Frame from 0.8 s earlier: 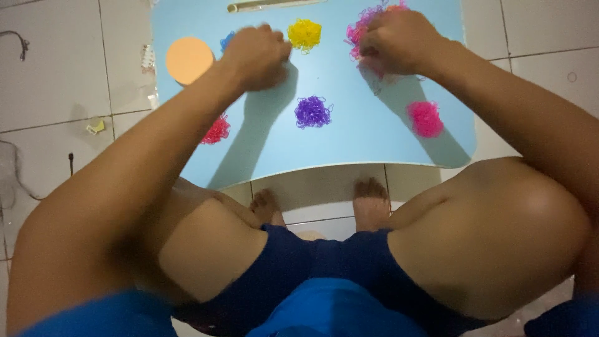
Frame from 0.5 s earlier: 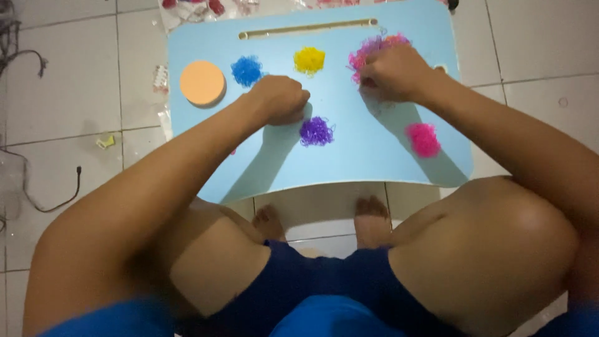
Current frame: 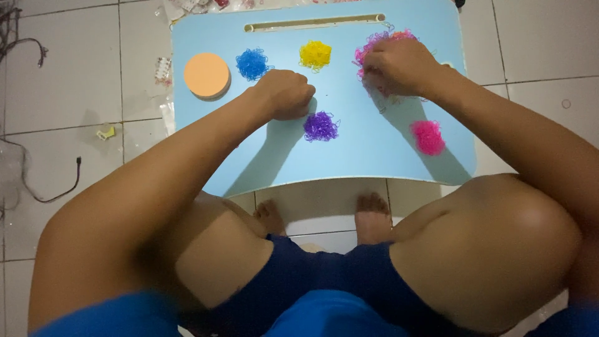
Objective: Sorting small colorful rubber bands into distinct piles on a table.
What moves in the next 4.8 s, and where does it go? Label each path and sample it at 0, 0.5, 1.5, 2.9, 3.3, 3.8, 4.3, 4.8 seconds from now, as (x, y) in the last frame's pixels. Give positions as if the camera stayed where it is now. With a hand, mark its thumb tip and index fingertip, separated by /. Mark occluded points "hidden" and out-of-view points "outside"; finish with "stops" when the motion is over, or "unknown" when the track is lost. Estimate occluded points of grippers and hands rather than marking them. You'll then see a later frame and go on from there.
left hand: (303, 102)/(297, 100) (305, 105)/(300, 101) (302, 108)/(297, 104) (302, 97)/(304, 101) (295, 103)/(293, 111) (301, 106)/(290, 103) (331, 138)/(349, 110) (321, 138)/(340, 121)
right hand: (375, 71)/(370, 68) (360, 66)/(358, 64) (369, 69)/(369, 62) (295, 90)/(262, 74) (261, 188)/(195, 145) (354, 61)/(341, 57) (391, 106)/(381, 98) (401, 53)/(395, 48)

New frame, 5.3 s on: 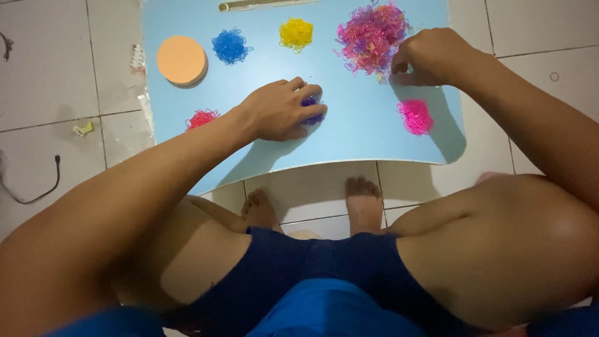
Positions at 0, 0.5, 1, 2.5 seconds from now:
small pink rubber band: (394, 74) (394, 74) (399, 88) hidden
right hand: (406, 75)/(399, 70) (404, 71)/(405, 68) (411, 91)/(403, 86) (391, 75)/(389, 71)

